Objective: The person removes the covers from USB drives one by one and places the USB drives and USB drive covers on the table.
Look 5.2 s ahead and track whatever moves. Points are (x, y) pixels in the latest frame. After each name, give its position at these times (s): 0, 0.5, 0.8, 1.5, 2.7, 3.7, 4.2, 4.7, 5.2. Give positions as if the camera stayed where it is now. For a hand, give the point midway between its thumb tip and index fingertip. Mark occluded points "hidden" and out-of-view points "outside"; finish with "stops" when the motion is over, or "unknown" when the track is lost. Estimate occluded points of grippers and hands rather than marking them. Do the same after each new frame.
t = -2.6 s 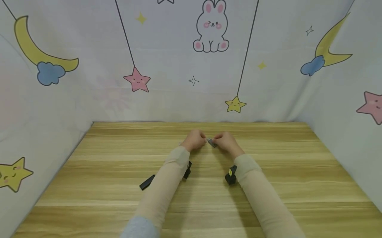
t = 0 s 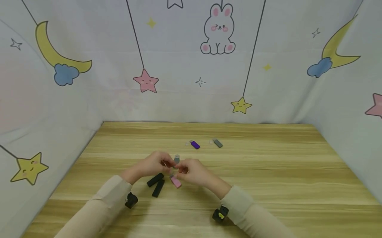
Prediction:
pink USB drive: (176, 182) (175, 181) (175, 180) (175, 179) (177, 178) (193, 177) (203, 185) (206, 192) (207, 196)
clear USB cap: (172, 176) (172, 175) (171, 175) (172, 175) (172, 175) (188, 175) (195, 184) (199, 191) (201, 195)
left hand: (171, 169) (171, 173) (171, 174) (171, 177) (171, 177) (187, 178) (194, 186) (198, 193) (200, 197)
right hand: (173, 171) (172, 176) (172, 180) (173, 182) (173, 177) (188, 176) (193, 185) (197, 192) (199, 197)

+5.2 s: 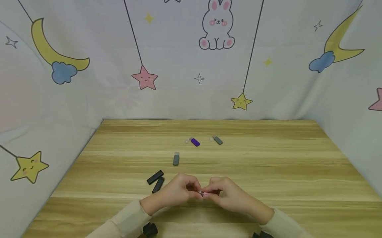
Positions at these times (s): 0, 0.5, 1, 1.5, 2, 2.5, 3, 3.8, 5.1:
pink USB drive: (206, 194) (207, 193) (208, 190) (215, 180) (221, 169) (229, 152) (234, 141) (239, 129) (239, 133)
clear USB cap: (200, 192) (200, 192) (200, 190) (200, 182) (203, 171) (206, 152) (210, 140) (224, 131) hidden
left hand: (199, 194) (198, 193) (198, 190) (199, 183) (201, 170) (204, 154) (207, 141) (221, 132) (230, 137)
right hand: (198, 195) (199, 193) (202, 189) (210, 179) (215, 168) (223, 152) (229, 140) (233, 128) (234, 132)

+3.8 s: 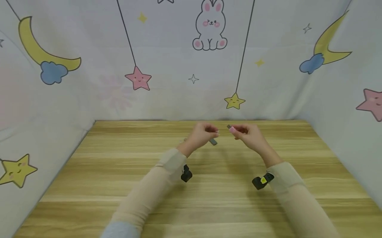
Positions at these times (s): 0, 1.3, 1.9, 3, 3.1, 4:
pink USB drive: (232, 130) (233, 133) (236, 136) stops
left hand: (215, 133) (224, 138) (225, 140) stops
right hand: (226, 129) (228, 132) (230, 136) stops

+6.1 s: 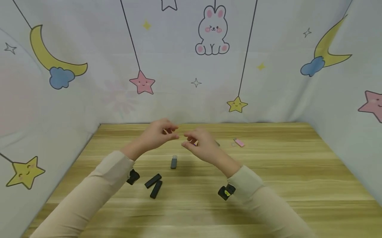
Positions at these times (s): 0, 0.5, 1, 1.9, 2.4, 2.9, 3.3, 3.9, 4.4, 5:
gray USB drive: (174, 163) (174, 163) (174, 163) (174, 162) (175, 161) (175, 161) (175, 162) (176, 162) (185, 165) (198, 180)
clear USB cap: (174, 157) (174, 157) (174, 157) (175, 155) (173, 157) (172, 158) (171, 159) (172, 160) (180, 163) (192, 179)
left hand: (176, 133) (171, 144) (172, 151) (172, 157) (172, 158) (171, 159) (170, 161) (171, 161) (180, 165) (191, 181)
right hand: (180, 140) (173, 152) (173, 155) (172, 162) (171, 162) (172, 162) (172, 163) (175, 162) (184, 165) (194, 179)

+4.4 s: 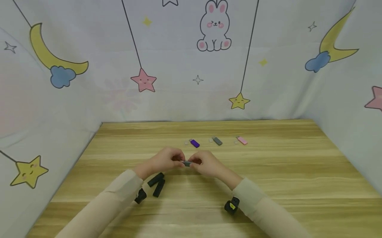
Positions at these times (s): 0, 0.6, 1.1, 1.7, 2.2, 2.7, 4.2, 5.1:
gray USB drive: (187, 163) (200, 178) (206, 187) (206, 191) (206, 193) (205, 193) (200, 154) (199, 143)
clear USB cap: (183, 162) (195, 178) (199, 186) (201, 191) (201, 194) (200, 193) (191, 159) (188, 150)
left hand: (182, 164) (194, 179) (199, 188) (201, 193) (201, 195) (200, 194) (189, 161) (187, 150)
right hand: (186, 164) (196, 177) (198, 188) (199, 193) (200, 195) (199, 194) (197, 154) (195, 143)

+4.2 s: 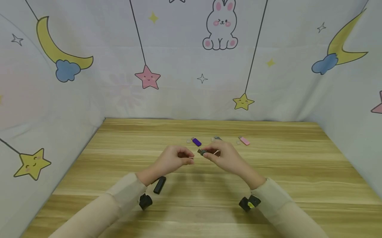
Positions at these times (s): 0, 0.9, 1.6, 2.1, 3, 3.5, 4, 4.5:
gray USB drive: (202, 153) (201, 142) (199, 151) (198, 154) stops
clear USB cap: (193, 158) (191, 148) (191, 152) (190, 155) stops
left hand: (191, 159) (189, 148) (188, 152) stops
right hand: (199, 153) (197, 142) (195, 149) (194, 153) stops

